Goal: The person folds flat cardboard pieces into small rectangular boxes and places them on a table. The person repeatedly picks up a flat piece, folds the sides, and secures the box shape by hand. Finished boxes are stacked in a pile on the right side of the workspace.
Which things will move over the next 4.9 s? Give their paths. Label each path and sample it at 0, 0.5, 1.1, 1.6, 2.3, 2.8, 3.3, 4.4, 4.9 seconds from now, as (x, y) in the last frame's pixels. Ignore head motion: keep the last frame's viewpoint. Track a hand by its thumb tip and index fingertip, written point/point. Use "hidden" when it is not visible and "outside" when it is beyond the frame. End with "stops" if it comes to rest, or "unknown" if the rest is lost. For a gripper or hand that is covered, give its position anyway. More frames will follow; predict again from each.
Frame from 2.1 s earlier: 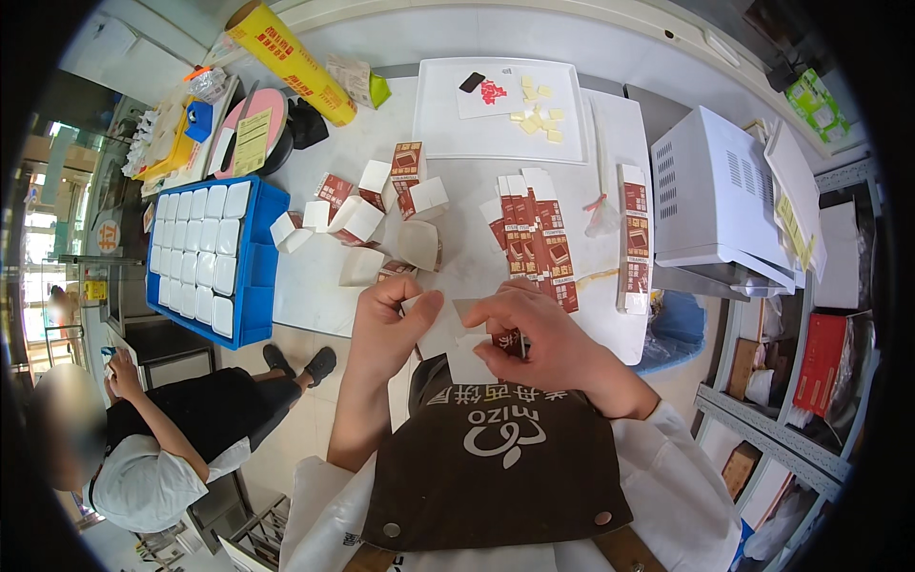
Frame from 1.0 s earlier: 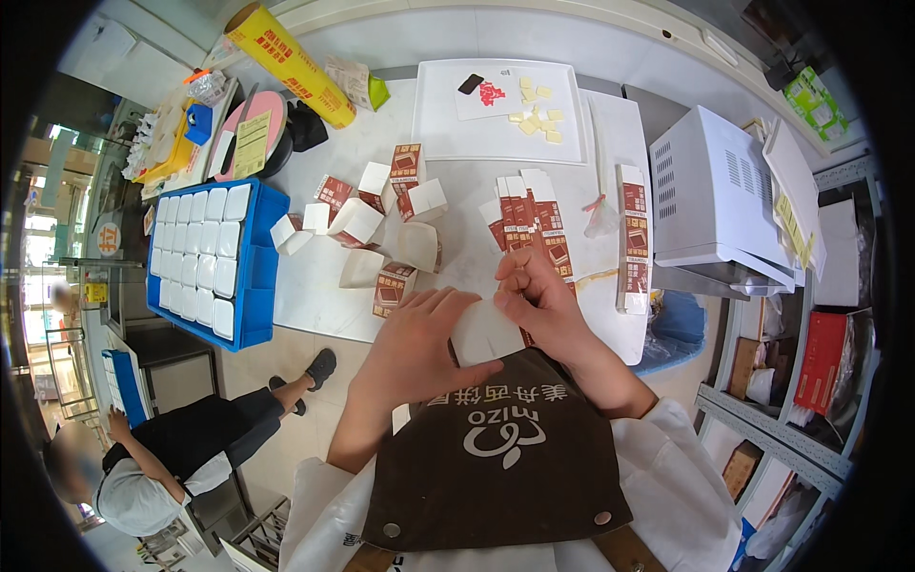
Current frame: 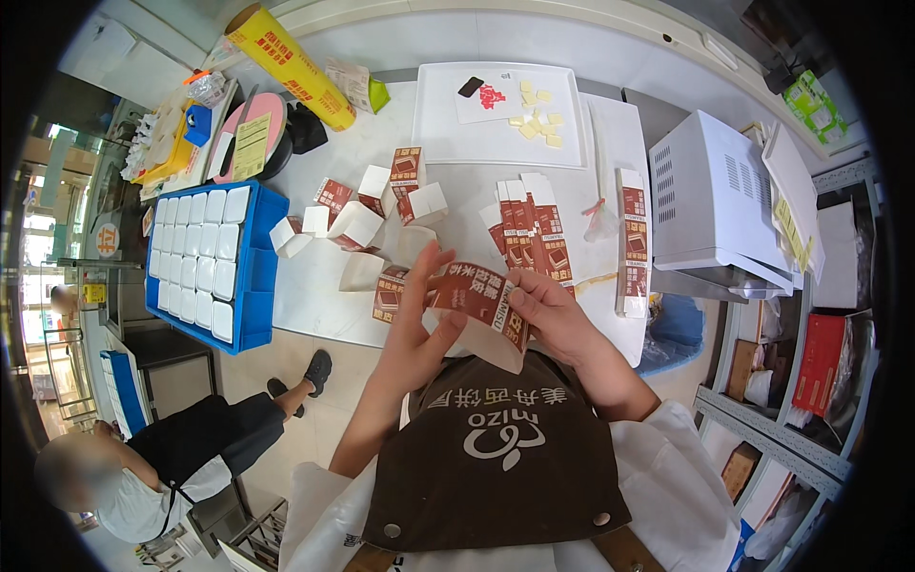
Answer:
red and white cardboard sleeve: (479, 307) (506, 307) (398, 226) (420, 249) stops
red and white cardboard sleeve: hidden hidden (554, 264) (552, 262) (432, 309) (454, 361) (465, 352) (484, 340) (473, 318)
left hand: (461, 307)/(448, 255) (483, 309)/(485, 280) (380, 258)/(386, 257) (407, 272)/(400, 261) (335, 265)/(357, 232) (389, 308)/(398, 312) (441, 314)/(431, 327) (491, 370)/(481, 309) (428, 330)/(436, 279)
right hand: (512, 288)/(487, 285) (528, 243)/(515, 238) (548, 306)/(576, 283) (552, 299)/(565, 280) (522, 323)/(504, 310) (511, 338)/(516, 338) (486, 361)/(502, 347) (487, 312)/(496, 320) (524, 328)/(496, 321)

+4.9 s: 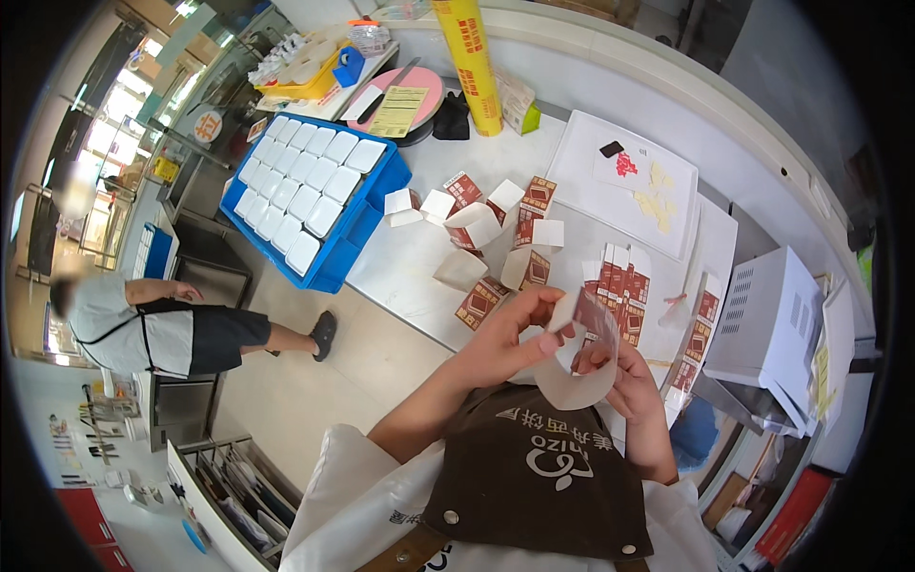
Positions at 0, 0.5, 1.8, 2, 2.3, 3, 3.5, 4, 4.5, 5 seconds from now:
red and white cardboard sleeve: (579, 347) (543, 331) (482, 338) (421, 284) (407, 273) (418, 270) stops
left hand: (554, 341)/(566, 303) (501, 346)/(524, 325) (458, 336)/(460, 335) (412, 298)/(418, 305) (423, 287)/(412, 289) (305, 252)/(279, 227) (298, 248)/(284, 223) (293, 251)/(284, 228) (267, 217)/(254, 206) (270, 219)/(261, 210)
right hand: (613, 372)/(590, 358) (600, 330)/(574, 320) (528, 323)/(525, 306) (588, 322)/(594, 302) (615, 356)/(642, 343) (624, 358)/(646, 352) (636, 359)/(659, 360) (629, 361)/(652, 362) (636, 369)/(659, 365) (639, 367)/(646, 364)

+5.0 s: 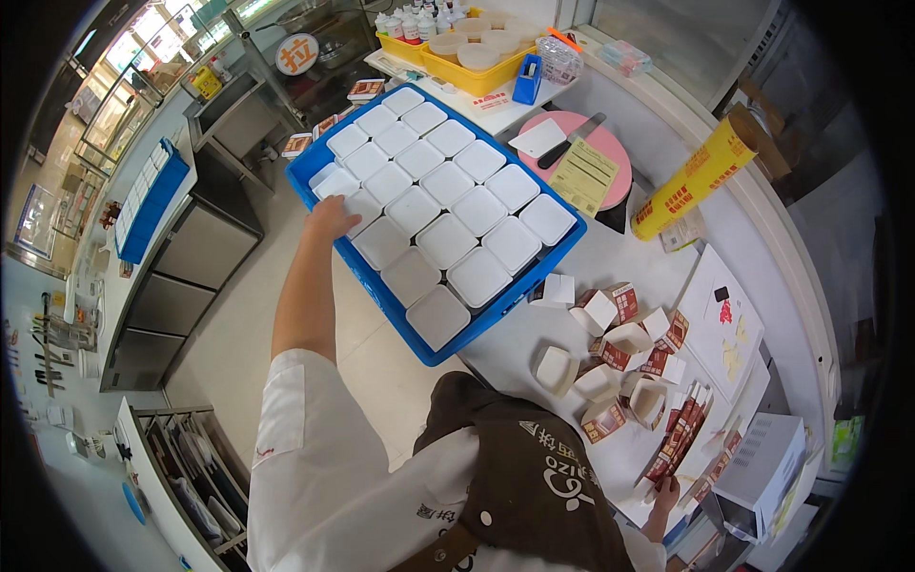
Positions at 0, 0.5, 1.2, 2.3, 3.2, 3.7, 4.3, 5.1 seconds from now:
red and white cardboard sleeve: hidden (718, 459) (644, 458) (669, 489) (670, 493) (669, 499) (680, 498) (695, 489)
left hand: (361, 220)/(346, 200) (440, 245)/(435, 227) (652, 417)/(676, 412) (682, 470)/(677, 464) (683, 472)/(673, 472) (678, 474)/(671, 476) (685, 489)/(688, 475) (693, 506)/(701, 462)
right hand: (671, 478)/(674, 474) (684, 489)/(683, 492) (649, 487)/(644, 482) (680, 498)/(687, 492) (680, 483)/(682, 484) (686, 484)/(690, 475) (697, 476)/(702, 470) (714, 481)/(705, 468)

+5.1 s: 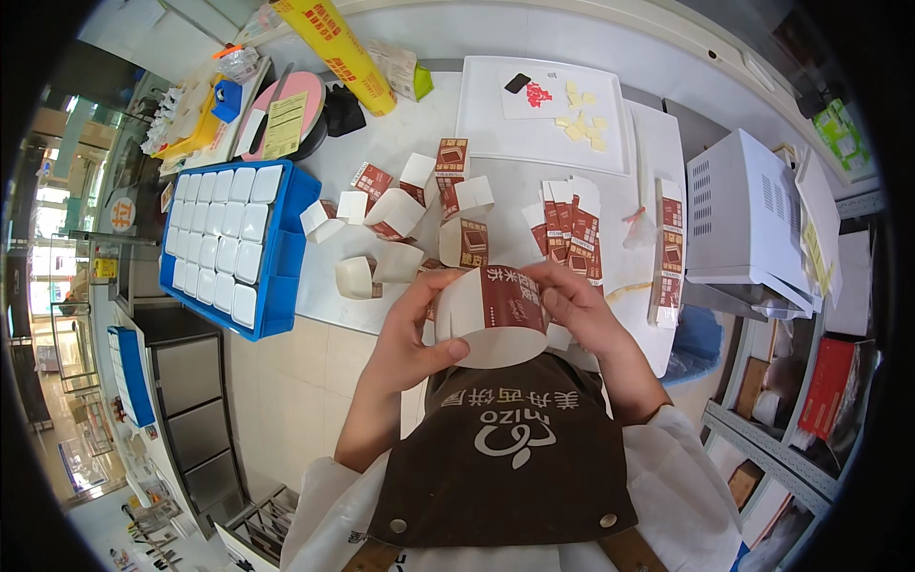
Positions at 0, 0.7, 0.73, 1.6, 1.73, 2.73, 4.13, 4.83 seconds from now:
red and white cardboard sleeve: (492, 317) (488, 322) (487, 322) (506, 315) (510, 311) (411, 202) stops
red and white cardboard sleeve: hidden hidden hidden hidden hidden (582, 248) (499, 247) (542, 292)
left hand: (469, 347)/(465, 279) (478, 317)/(496, 279) (474, 314)/(493, 279) (454, 341)/(474, 267) (479, 345)/(475, 276) (402, 225)/(392, 219) (515, 291)/(525, 288) (523, 254)/(549, 250)
right hand: (541, 289)/(518, 278) (513, 328)/(500, 305) (514, 327)/(500, 303) (530, 304)/(512, 265) (538, 286)/(521, 252) (568, 299)/(591, 264) (563, 302)/(563, 301) (575, 314)/(571, 311)

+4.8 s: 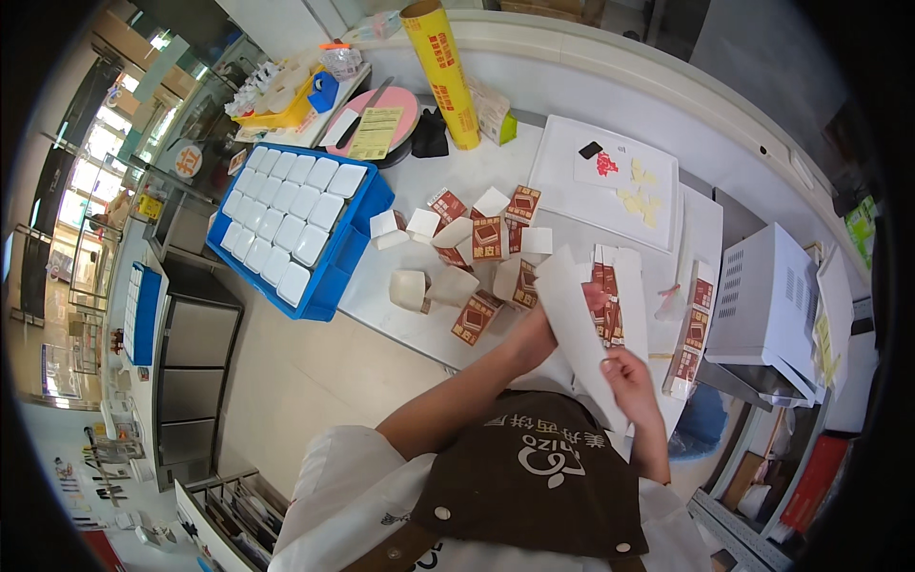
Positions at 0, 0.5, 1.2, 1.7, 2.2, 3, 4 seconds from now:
red and white cardboard sleeve: (579, 336) (504, 399) (530, 363) (544, 369) (560, 359) (576, 342) (552, 301)
left hand: (573, 297)/(594, 300) (448, 295)/(453, 327) (499, 323)/(495, 334) (526, 359)/(513, 366) (549, 396)/(559, 329) (541, 345)/(550, 314) (516, 305)/(517, 253)
right hand: (603, 363)/(599, 360) (596, 404)/(582, 407) (549, 373)/(555, 350) (555, 359)/(565, 339) (568, 339)/(576, 322) (609, 311)/(578, 310) (566, 323)/(559, 322)

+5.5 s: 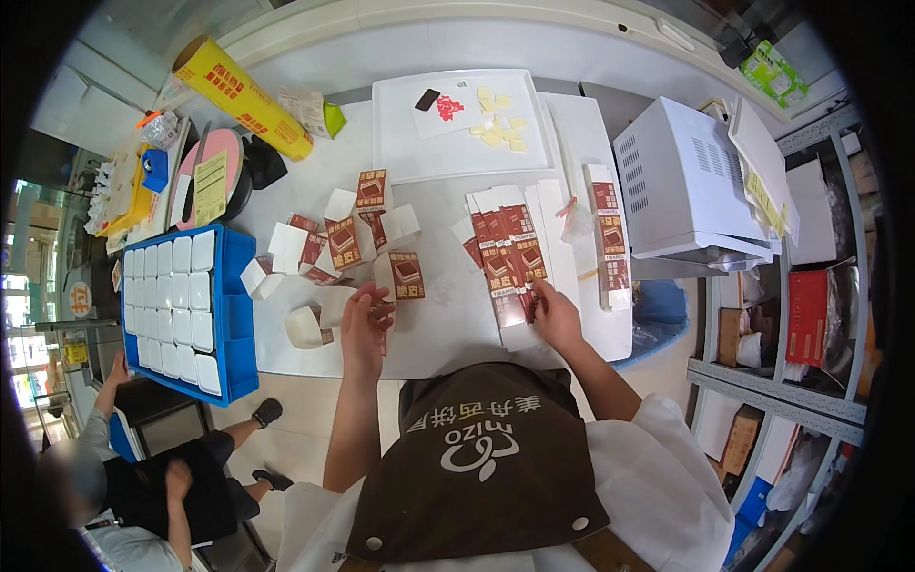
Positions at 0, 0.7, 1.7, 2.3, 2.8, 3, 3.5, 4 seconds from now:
red and white cardboard sleeve: (297, 247) (318, 267) stops
red and white cardboard sleeve: (526, 257) (521, 254) (390, 363) (433, 364) (438, 381) (441, 381) (444, 376) (464, 360)
left hand: (364, 297)/(372, 285) (419, 315)/(429, 306) (281, 312)/(307, 335) (391, 331)/(390, 354) (425, 356)/(412, 376) (423, 350)/(413, 371) (432, 354)/(421, 373) (476, 386)/(460, 326)
right hand: (534, 307)/(540, 280) (529, 309)/(534, 282) (494, 348)/(488, 339) (467, 358)/(443, 311) (459, 375)/(431, 334) (457, 361)/(436, 328) (454, 357)/(440, 325) (470, 310)/(467, 289)

